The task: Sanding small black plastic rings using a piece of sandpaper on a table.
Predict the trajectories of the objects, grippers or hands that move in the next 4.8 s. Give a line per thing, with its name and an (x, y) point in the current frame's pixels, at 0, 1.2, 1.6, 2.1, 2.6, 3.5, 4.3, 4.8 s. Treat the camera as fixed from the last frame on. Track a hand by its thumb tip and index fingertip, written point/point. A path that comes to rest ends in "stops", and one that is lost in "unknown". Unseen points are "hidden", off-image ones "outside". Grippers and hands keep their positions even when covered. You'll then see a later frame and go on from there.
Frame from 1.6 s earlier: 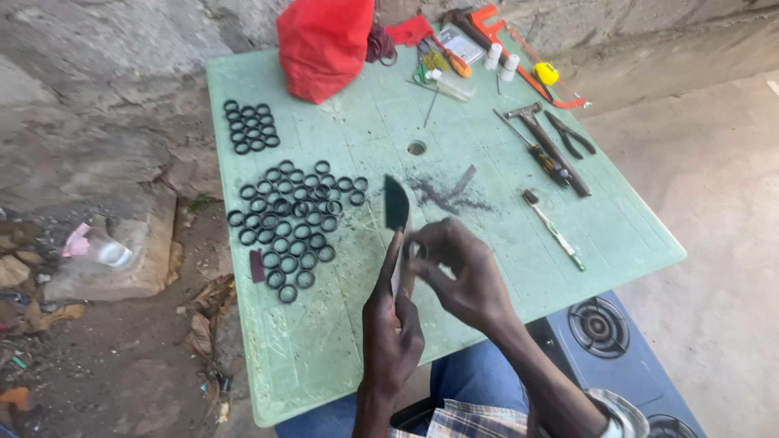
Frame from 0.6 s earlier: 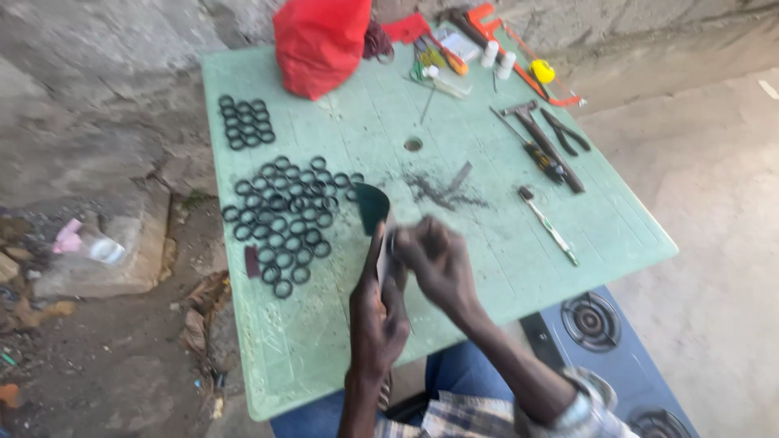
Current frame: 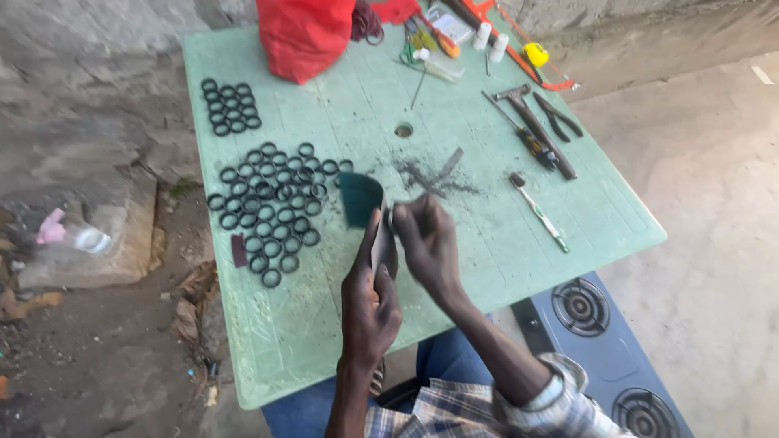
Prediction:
green-backed sandpaper sheet: (374, 219) (379, 211) (388, 208) (373, 213) (364, 217) (378, 218) (373, 223) (376, 210)
small black plastic ring: (393, 219) (399, 252) (402, 216) (391, 218) (380, 238) (397, 236) (387, 236) (381, 244)
left hand: (380, 271)/(374, 220) (394, 282)/(383, 219) (395, 275)/(386, 219) (378, 274)/(373, 220) (376, 271)/(369, 222) (388, 274)/(378, 222) (386, 266)/(375, 217) (380, 261)/(370, 208)
right hand: (398, 222)/(404, 233) (403, 242)/(410, 248) (409, 216)/(416, 217) (394, 223)/(400, 227) (387, 251)/(395, 250) (405, 233)/(393, 228) (383, 250)/(390, 241) (383, 253)/(387, 233)

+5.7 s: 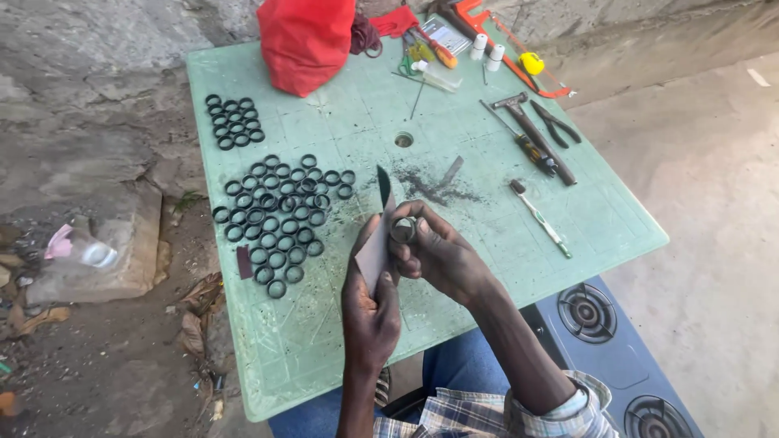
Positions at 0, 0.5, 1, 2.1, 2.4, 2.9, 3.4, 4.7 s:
small black plastic ring: (403, 229) (401, 234) (406, 246) (392, 252) (385, 252) (378, 253) (378, 255) (397, 240)
left hand: (384, 277)/(371, 223) (387, 274)/(379, 229) (401, 275)/(395, 232) (388, 272)/(379, 220) (383, 267)/(375, 218) (382, 270)/(370, 219) (381, 268)/(371, 218) (388, 283)/(381, 226)
right hand: (424, 226)/(397, 223) (418, 225)/(396, 227) (412, 232)/(414, 237) (392, 247)/(405, 244) (387, 257)/(393, 245) (381, 259)/(384, 247) (382, 255)/(389, 246) (418, 234)/(400, 220)

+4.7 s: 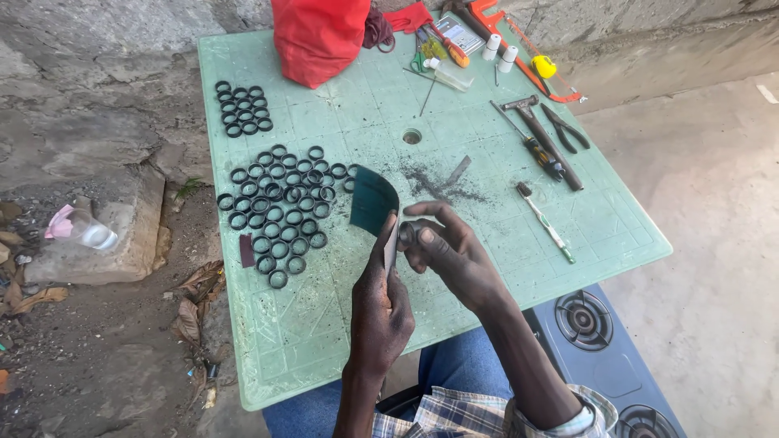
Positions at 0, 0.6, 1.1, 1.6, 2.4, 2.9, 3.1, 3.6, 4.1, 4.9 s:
green-backed sandpaper sheet: (383, 219) (383, 222) (382, 221) (389, 211) (400, 229) (398, 232) (390, 229) (390, 230) (391, 229) (378, 227)
right hand: (429, 230)/(409, 215) (403, 255)/(405, 224) (395, 251)/(401, 228) (395, 244)/(407, 223) (415, 234)/(429, 226) (414, 229)/(420, 232) (415, 249)/(421, 238) (417, 232)/(418, 234) (417, 233)/(425, 241) (399, 239)/(404, 242)

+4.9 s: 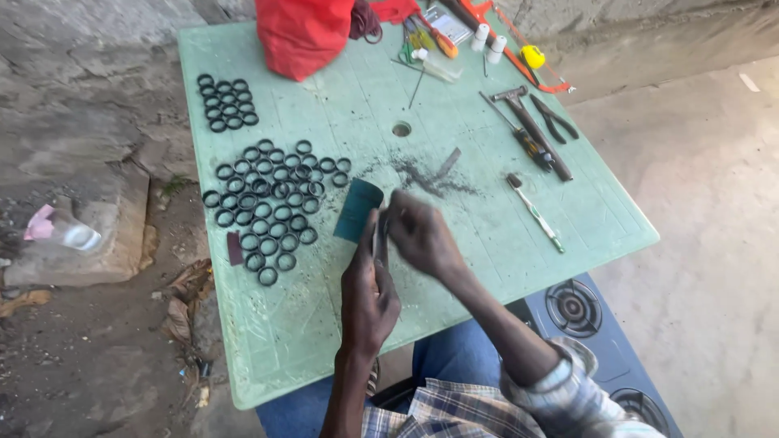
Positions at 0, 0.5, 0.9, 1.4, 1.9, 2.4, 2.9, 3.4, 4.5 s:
left hand: (384, 269)/(373, 215) (377, 264)/(369, 210) (381, 263)/(365, 212) (388, 264)/(378, 214) (387, 261)/(377, 214) (389, 260)/(379, 210) (388, 256)/(379, 211) (378, 255)/(369, 215) (398, 280)/(370, 218)
right hand: (390, 231)/(395, 234) (386, 234)/(384, 233) (395, 227)/(396, 220) (397, 222)/(393, 215) (401, 221)/(403, 223) (399, 223)/(395, 218) (400, 227)/(405, 235) (387, 234)/(387, 237) (386, 227)/(386, 224)

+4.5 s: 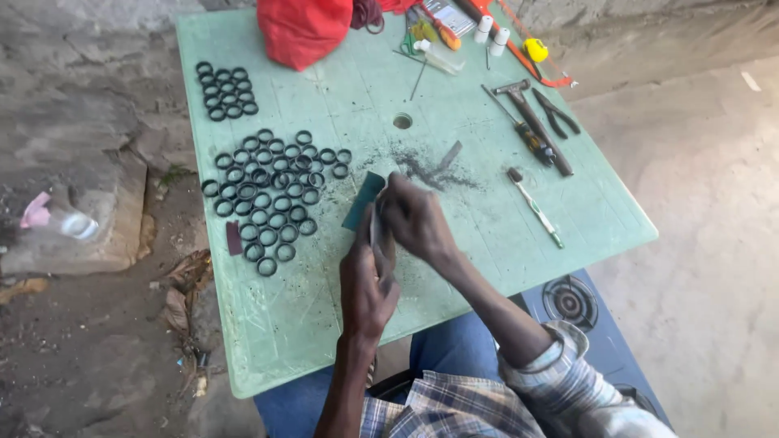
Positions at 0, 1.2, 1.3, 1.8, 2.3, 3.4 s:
green-backed sandpaper sheet: (370, 209) (365, 216) (361, 219) (363, 216) (362, 217) (358, 221)
small black plastic ring: (382, 207) (380, 220) (368, 242) (371, 238) (368, 239) (379, 223)
left hand: (398, 274)/(371, 212) (390, 267)/(365, 214) (384, 263)/(360, 210) (381, 256)/(361, 203) (382, 261)/(363, 217) (376, 252)/(372, 221)
right hand: (387, 222)/(386, 219) (386, 208)/(392, 210) (382, 235)/(383, 236) (387, 228)/(379, 218) (383, 233)/(378, 228) (379, 220)/(382, 219)

